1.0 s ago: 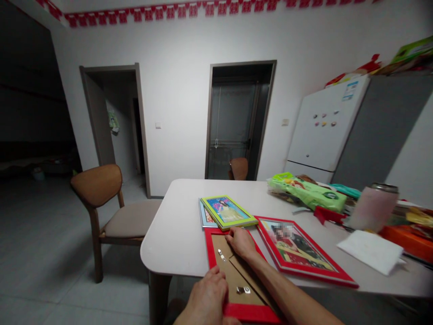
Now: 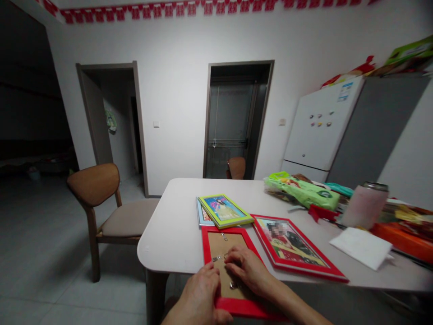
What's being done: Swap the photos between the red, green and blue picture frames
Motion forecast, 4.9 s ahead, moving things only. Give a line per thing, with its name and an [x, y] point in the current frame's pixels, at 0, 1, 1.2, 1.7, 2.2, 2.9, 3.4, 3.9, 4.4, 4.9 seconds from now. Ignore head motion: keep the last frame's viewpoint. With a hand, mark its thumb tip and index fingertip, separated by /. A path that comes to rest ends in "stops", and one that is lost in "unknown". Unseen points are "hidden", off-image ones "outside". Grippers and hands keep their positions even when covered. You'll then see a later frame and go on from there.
red picture frame: [235, 269] [235, 269] [235, 269] [240, 272] [306, 254] [298, 242] stops
green picture frame: [224, 210] [224, 210] [224, 210] [224, 210] [224, 210] [224, 210] [226, 209] [224, 220] [240, 253] [232, 267]
larger brown backing board with stand: hidden hidden hidden hidden hidden hidden hidden hidden [240, 252] [232, 266]
left hand: outside/[225, 295] outside/[222, 301] outside/[221, 301] outside/[245, 291] [316, 315]/[300, 283] [289, 266]/[283, 247] unknown
right hand: [228, 264]/[226, 269] [248, 298]/[236, 300] [249, 314]/[238, 306] [278, 261]/[268, 255] [294, 272]/[281, 261] [316, 238]/[314, 235] [230, 231]/[225, 218] [227, 229]/[223, 220] [271, 257]/[275, 245] unknown

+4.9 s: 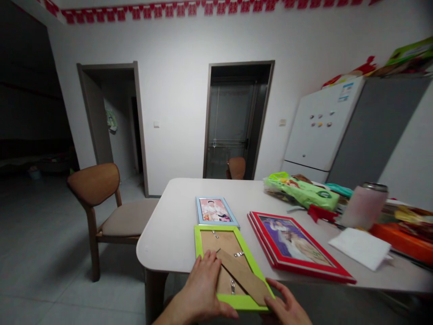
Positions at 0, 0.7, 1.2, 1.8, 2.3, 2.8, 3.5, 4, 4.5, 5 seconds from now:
green picture frame: [230, 265] [229, 262] [229, 262] [229, 262] [229, 262] [229, 262] [229, 262] [229, 262] [230, 262] [234, 255]
larger brown backing board with stand: [230, 265] [228, 263] [228, 263] [228, 263] [228, 263] [228, 263] [228, 259] [183, 250] [180, 254] [176, 255]
left hand: [237, 323]/[222, 258] [213, 287]/[201, 249] [211, 285]/[201, 249] [211, 284]/[202, 250] [213, 282]/[202, 249] [213, 282]/[202, 249] [214, 273]/[204, 248] [173, 240]/[174, 243] [165, 251]/[162, 235] [261, 287]/[245, 247]

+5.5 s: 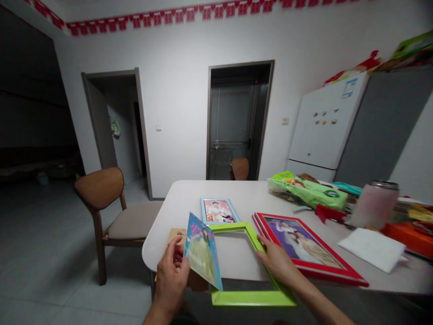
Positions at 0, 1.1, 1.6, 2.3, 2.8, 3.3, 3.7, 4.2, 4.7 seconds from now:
larger brown backing board with stand: [181, 258] [181, 258] [181, 258] [181, 258] [181, 258] [181, 258] [182, 255] [227, 261] [238, 263]
blue photo of woman in yellow dress: [203, 251] [207, 255] [227, 246] [239, 260] [236, 261] [234, 256] [234, 256] [234, 256] hidden
left hand: [188, 255]/[185, 239] [210, 291]/[216, 257] [222, 250]/[220, 238] [228, 297]/[222, 263] [236, 293]/[232, 271] [212, 283]/[214, 258] [168, 283]/[173, 256] [224, 294]/[220, 262] [244, 314]/[235, 280]
right hand: [260, 250]/[256, 235] [217, 249]/[209, 239] [240, 243]/[231, 237] [250, 243]/[239, 239] [248, 248]/[251, 248] [250, 256]/[249, 246] [186, 285]/[186, 262] [252, 286]/[238, 266] [257, 278]/[248, 266]

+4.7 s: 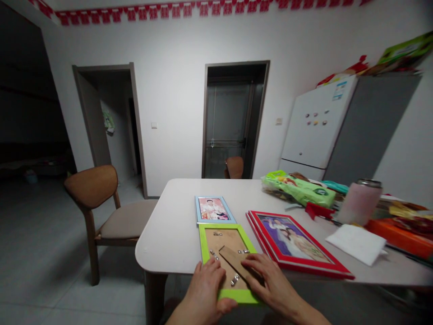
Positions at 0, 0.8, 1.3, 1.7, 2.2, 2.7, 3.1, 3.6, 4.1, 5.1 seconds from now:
green picture frame: [232, 262] [232, 262] [232, 262] [232, 262] [232, 262] [232, 262] [233, 260] [250, 240] [292, 226] [291, 236]
larger brown backing board with stand: [231, 260] [230, 259] [230, 259] [230, 259] [230, 259] [230, 259] [233, 259] [242, 235] hidden hidden
blue photo of woman in yellow dress: hidden hidden hidden hidden hidden hidden hidden hidden [291, 224] [290, 235]
left hand: [237, 309]/[228, 276] [231, 311]/[224, 270] [228, 311]/[223, 270] [229, 312]/[224, 276] [229, 316]/[221, 283] [229, 315]/[222, 273] [237, 311]/[235, 272] [249, 278]/[245, 268] [280, 247]/[279, 229] [220, 252]/[218, 231]
right hand: [249, 274]/[240, 263] [243, 270]/[234, 266] [239, 286]/[227, 279] [217, 256]/[212, 262] [218, 234]/[216, 236] [218, 228]/[220, 230] [248, 231]/[244, 229] [235, 255]/[224, 250] [313, 230]/[311, 225] [228, 240]/[218, 228]

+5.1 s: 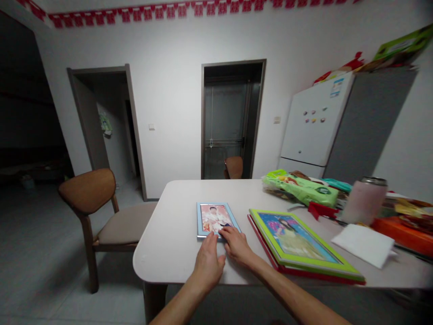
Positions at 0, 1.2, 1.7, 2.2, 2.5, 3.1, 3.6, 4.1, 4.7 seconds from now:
light blue picture frame: [217, 220] [217, 261] [218, 268] stops
smaller brown backing board with stand: hidden [218, 258] [219, 263] [219, 263] [219, 263] [219, 263] [219, 263] [220, 259] [176, 257]
pink photo of person in white: [217, 219] hidden hidden hidden hidden hidden hidden hidden [224, 258]
left hand: [222, 260]/[220, 237] [204, 290]/[191, 261] [207, 300]/[199, 269] [218, 311]/[211, 281] [217, 311]/[211, 278] [215, 310]/[207, 275] [216, 310]/[208, 273] [216, 295]/[209, 265] [162, 257]/[163, 250]
right hand: [230, 247]/[219, 233] [227, 273]/[219, 259] [229, 283]/[218, 265] [223, 290]/[218, 290] [212, 271]/[207, 265] [206, 254]/[204, 251] [234, 250]/[229, 250] [231, 264]/[226, 253] [242, 256]/[242, 243]

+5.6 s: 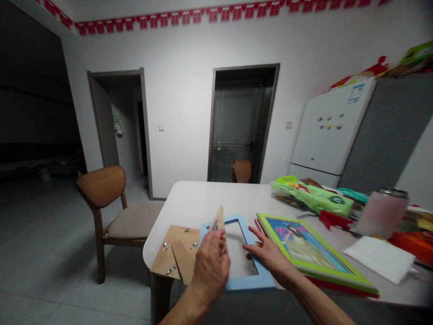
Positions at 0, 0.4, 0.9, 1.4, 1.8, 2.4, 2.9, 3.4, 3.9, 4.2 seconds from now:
smaller brown backing board with stand: [178, 253] [178, 253] [178, 253] [178, 253] [178, 253] [178, 253] [178, 252] [207, 252] [229, 256] [229, 256]
pink photo of person in white: [218, 231] [198, 250] [202, 252] [205, 233] [238, 258] [232, 258] [233, 251] [233, 251] hidden hidden
left hand: [222, 253]/[226, 232] [183, 262]/[182, 252] [194, 273]/[193, 257] [200, 239]/[200, 224] [212, 261]/[207, 243] [225, 295]/[227, 272] [161, 276]/[165, 251] [202, 283]/[202, 251] [226, 280]/[226, 276] [234, 301]/[226, 280]
right hand: [246, 243]/[248, 227] [254, 257]/[251, 244] [234, 253]/[232, 240] [219, 235]/[221, 225] [249, 246]/[247, 231] [243, 248]/[242, 242] [181, 281]/[183, 258] [233, 278]/[218, 248] [254, 283]/[242, 267] [247, 255]/[239, 247]

